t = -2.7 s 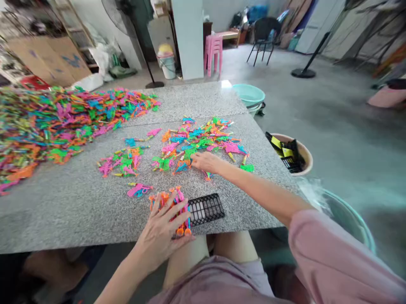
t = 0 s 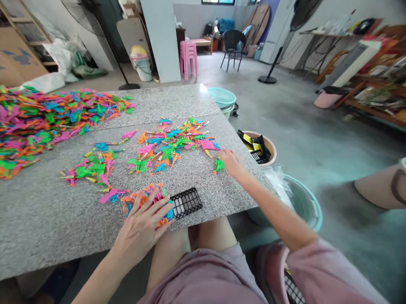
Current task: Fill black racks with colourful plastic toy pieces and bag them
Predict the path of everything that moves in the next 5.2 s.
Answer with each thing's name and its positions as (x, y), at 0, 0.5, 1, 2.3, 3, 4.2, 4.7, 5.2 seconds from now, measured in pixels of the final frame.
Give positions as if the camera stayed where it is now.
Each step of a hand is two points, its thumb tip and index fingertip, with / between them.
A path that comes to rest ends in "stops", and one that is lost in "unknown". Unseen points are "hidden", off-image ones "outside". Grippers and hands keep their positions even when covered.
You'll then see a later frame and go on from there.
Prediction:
green toy gun: (219, 165) (189, 186) (172, 196) (165, 193) (165, 193) (165, 193) (165, 193) hidden
pink toy gun: (207, 145) (207, 145) (207, 145) (207, 159) (174, 215) (171, 213) (171, 213) hidden
pink and green toy gun: hidden hidden hidden (189, 156) (189, 156) (182, 187) (174, 182) hidden
left hand: (171, 219)/(173, 209) (169, 222)/(171, 212) (169, 221)/(170, 212) (171, 224)/(177, 204) (170, 220)/(179, 200) (170, 220)/(175, 206) (172, 219)/(175, 207) (170, 220)/(177, 201)
right hand: (221, 162)/(214, 160) (185, 196)/(182, 190) (174, 200)/(171, 200) (204, 172)/(207, 174) (177, 219)/(174, 215) (177, 198)/(174, 196) (174, 197)/(171, 196) (189, 174)/(185, 166)

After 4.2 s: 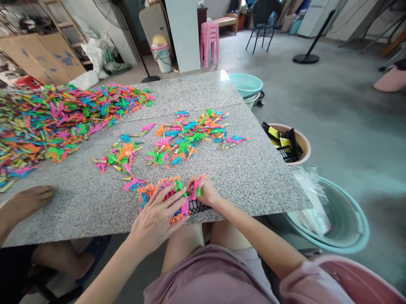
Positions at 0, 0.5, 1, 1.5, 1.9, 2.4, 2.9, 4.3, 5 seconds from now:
pink and green toy gun: (197, 187) (189, 181) hidden hidden hidden hidden hidden hidden hidden
pink and blue toy gun: (237, 139) (237, 139) (237, 139) (245, 142) (236, 154) (221, 191) (212, 191) hidden hidden
blue and orange toy gun: hidden hidden hidden hidden hidden hidden hidden (227, 149) (197, 182)
right hand: (192, 191)/(189, 189) (189, 190)/(186, 189) (206, 168)/(201, 159) (231, 147)/(235, 149) (238, 166)/(238, 166) (213, 201)/(220, 200) (206, 205)/(211, 203) (237, 150)/(233, 151) (196, 190)/(192, 188)

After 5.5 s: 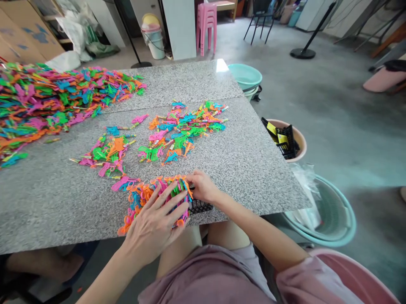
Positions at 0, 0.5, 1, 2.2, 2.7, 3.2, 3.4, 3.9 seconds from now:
black plastic rack holding toy pieces: (178, 205) (174, 208) (168, 199) (166, 204) (166, 200) stops
blue and orange toy gun: hidden hidden (202, 161) (194, 199) (182, 200) hidden hidden hidden
blue and orange toy gun: (171, 157) (171, 157) (171, 157) (171, 157) (171, 157) (189, 171) (194, 170) (205, 173)
left hand: (184, 215)/(190, 205) (185, 214)/(196, 199) (176, 209)/(186, 198) (178, 210)/(187, 196) (184, 208)/(189, 198) (180, 210)/(187, 200) stops
right hand: (188, 190)/(187, 191) (187, 189)/(183, 189) (200, 174)/(195, 172) (189, 205)/(189, 205) (191, 166)/(182, 163) (199, 168)/(193, 168) (202, 161)/(199, 163) (197, 186)/(196, 183)

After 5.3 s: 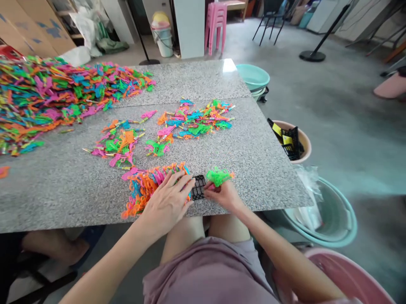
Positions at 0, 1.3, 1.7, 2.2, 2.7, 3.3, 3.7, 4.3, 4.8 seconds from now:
green toy gun: hidden (218, 140) (229, 161) (205, 167) (193, 179) hidden hidden hidden hidden
green toy gun with orange tip: hidden hidden hidden hidden hidden (204, 129) (201, 130) (202, 185) hidden
left hand: (190, 198)/(196, 183) (193, 196)/(196, 189) (195, 197)/(196, 190) (194, 197)/(195, 189) (192, 196)/(194, 189) (194, 197)/(194, 193) (194, 197)/(195, 193) (192, 193)/(201, 168) (196, 193)/(195, 187)
right hand: (204, 192)/(204, 191) (226, 138)/(223, 143) (225, 161)/(232, 157) (197, 176)/(197, 172) (191, 178)/(189, 178) (211, 134)/(209, 128) (206, 135)/(208, 130) (196, 196)/(200, 197) (200, 179)/(196, 174)

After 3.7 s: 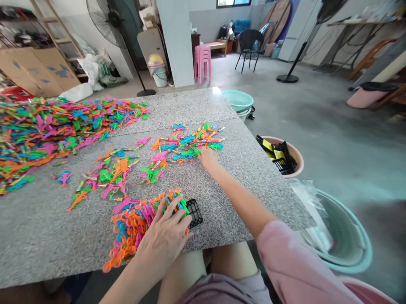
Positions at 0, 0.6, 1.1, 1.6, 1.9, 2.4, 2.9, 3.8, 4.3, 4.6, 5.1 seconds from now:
green toy gun with orange tip: (195, 153) (199, 212) hidden hidden hidden hidden hidden hidden hidden hidden hidden
blue and green toy gun: hidden hidden (189, 156) (189, 156) (189, 156) (198, 190) (187, 202) hidden hidden hidden hidden
orange and blue toy gun: hidden hidden hidden (178, 158) (178, 158) (178, 158) (178, 158) (179, 161) (195, 179) (214, 195) (189, 219)
left hand: (190, 229)/(191, 223) (187, 225)/(195, 197) (191, 224)/(191, 217) (187, 228)/(191, 221) (186, 227)/(191, 221) (184, 229)/(190, 222) (185, 228)/(190, 222) (186, 229)/(190, 225) (185, 229)/(190, 223) (185, 228)/(190, 223) (191, 233)/(198, 213)
right hand: (201, 157)/(202, 152) (193, 225)/(198, 226) (196, 205)/(192, 200) (201, 173)/(195, 171) (193, 151)/(191, 154) (199, 204)/(197, 200) (186, 209)/(183, 206) (187, 167)/(183, 169) (202, 174)/(200, 177) (206, 214)/(203, 214) (195, 228)/(192, 222)

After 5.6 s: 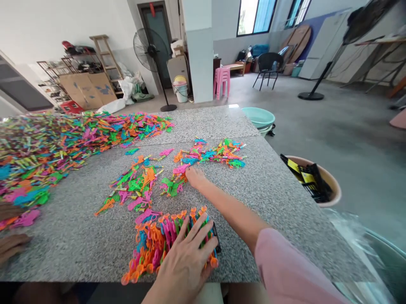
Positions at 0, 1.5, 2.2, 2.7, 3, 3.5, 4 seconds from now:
black plastic rack holding toy pieces: (178, 242) (185, 244) (181, 241) (178, 243) (177, 246) (168, 260) (167, 256)
orange toy gun: hidden (228, 214) (210, 215) hidden hidden hidden hidden
pink toy gun: (181, 171) (226, 181) (225, 181) (232, 227) (216, 232) hidden hidden
green and pink toy gun: hidden (173, 184) (173, 184) (173, 184) (173, 184) (173, 184) (218, 190)
left hand: (214, 256)/(217, 244) (210, 255)/(216, 242) (216, 256)/(214, 244) (212, 253)/(216, 243) (213, 255)/(218, 232) (206, 269)/(217, 252) (208, 268)/(218, 251)
right hand: (192, 177)/(186, 173) (214, 222)/(215, 217) (230, 190)/(223, 184) (221, 246)/(218, 244) (218, 247)/(216, 245) (217, 244)/(211, 241) (224, 189)/(214, 189)

